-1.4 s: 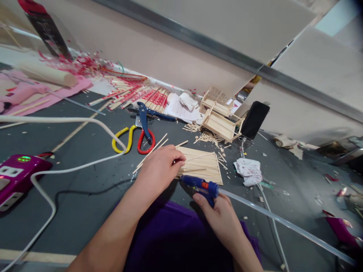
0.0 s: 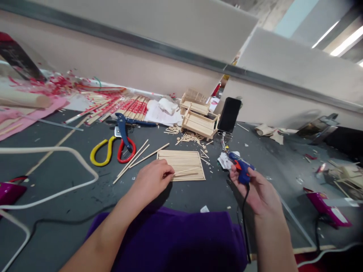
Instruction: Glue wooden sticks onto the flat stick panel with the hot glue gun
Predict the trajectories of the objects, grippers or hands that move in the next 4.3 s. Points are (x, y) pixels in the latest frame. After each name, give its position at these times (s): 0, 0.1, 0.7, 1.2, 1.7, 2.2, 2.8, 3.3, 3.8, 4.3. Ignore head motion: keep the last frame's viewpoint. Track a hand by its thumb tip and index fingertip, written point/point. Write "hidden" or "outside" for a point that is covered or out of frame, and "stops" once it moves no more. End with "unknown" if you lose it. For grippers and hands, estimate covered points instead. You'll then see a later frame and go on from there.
thin wooden stick: (183, 172) (183, 171) (185, 177) (184, 177) stops
left hand: (172, 174)/(173, 179) (173, 174)/(175, 179) (176, 176)/(179, 180) (179, 177)/(182, 181) (179, 177)/(182, 180) (153, 170)/(154, 171) (157, 176)/(158, 178) stops
right hand: (245, 169)/(240, 165) (243, 172)/(239, 169) (210, 175)/(205, 177) stops

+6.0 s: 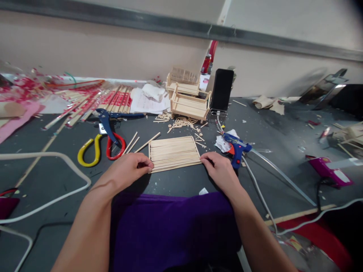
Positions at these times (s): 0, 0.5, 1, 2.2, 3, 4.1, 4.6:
blue hot glue gun: (238, 147) (238, 147) (238, 147) (238, 147) (238, 147) (238, 147) (249, 143)
left hand: (150, 168)/(151, 170) (150, 168)/(151, 170) (150, 169)/(152, 171) (150, 170)/(152, 171) (166, 168)/(172, 172) (140, 145)/(143, 143) (145, 150)/(147, 147)
right hand: (205, 159)/(200, 161) (205, 160)/(200, 161) (204, 160)/(199, 161) (203, 160)/(199, 162) (205, 163)/(194, 162) (236, 158)/(237, 163) (247, 152)/(245, 152)

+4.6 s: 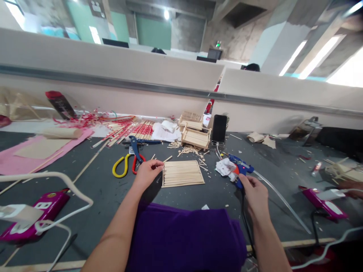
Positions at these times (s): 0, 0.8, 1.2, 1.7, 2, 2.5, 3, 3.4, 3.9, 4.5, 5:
blue hot glue gun: (242, 168) (227, 170) (228, 171) (226, 191) (224, 190) (226, 189) (225, 189) (225, 189) (224, 189) (222, 189) (218, 188)
left hand: (163, 167)/(164, 165) (167, 170)/(168, 171) (167, 172)/(168, 173) (169, 175)/(169, 177) (168, 174)/(169, 175) stops
right hand: (240, 174)/(241, 176) (223, 179)/(221, 173) (220, 179)/(218, 176) (221, 198)/(219, 204) (218, 198)/(218, 204) (220, 196)/(218, 202) (220, 196)/(221, 203) (219, 197)/(220, 204) (218, 197)/(219, 199) (217, 197)/(217, 197) (213, 197)/(213, 196)

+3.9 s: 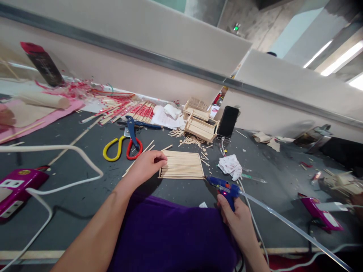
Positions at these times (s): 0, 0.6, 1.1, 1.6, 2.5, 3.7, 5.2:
blue hot glue gun: (226, 188) (225, 188) (220, 187) (215, 186) (205, 185) (195, 183) (184, 182)
right hand: (219, 196)/(218, 198) (219, 196)/(217, 195) (215, 196)/(213, 193) (210, 194)/(209, 193) (200, 193)/(200, 194) (189, 192)/(189, 189) (177, 191)/(177, 190)

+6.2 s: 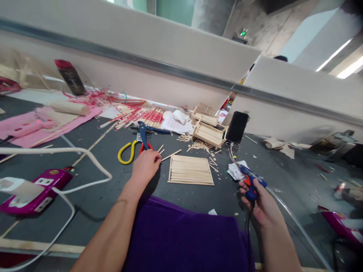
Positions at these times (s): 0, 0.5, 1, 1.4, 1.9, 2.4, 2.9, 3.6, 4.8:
thin wooden stick: (164, 159) (181, 161) (193, 176) stops
left hand: (160, 159)/(160, 161) (172, 164)/(172, 166) (187, 176)/(186, 181) (184, 176)/(184, 179) (173, 176)/(171, 177) stops
right hand: (251, 179)/(244, 183) (257, 187)/(258, 184) (217, 177)/(211, 176) (218, 177)/(214, 179) (217, 178)/(213, 181) stops

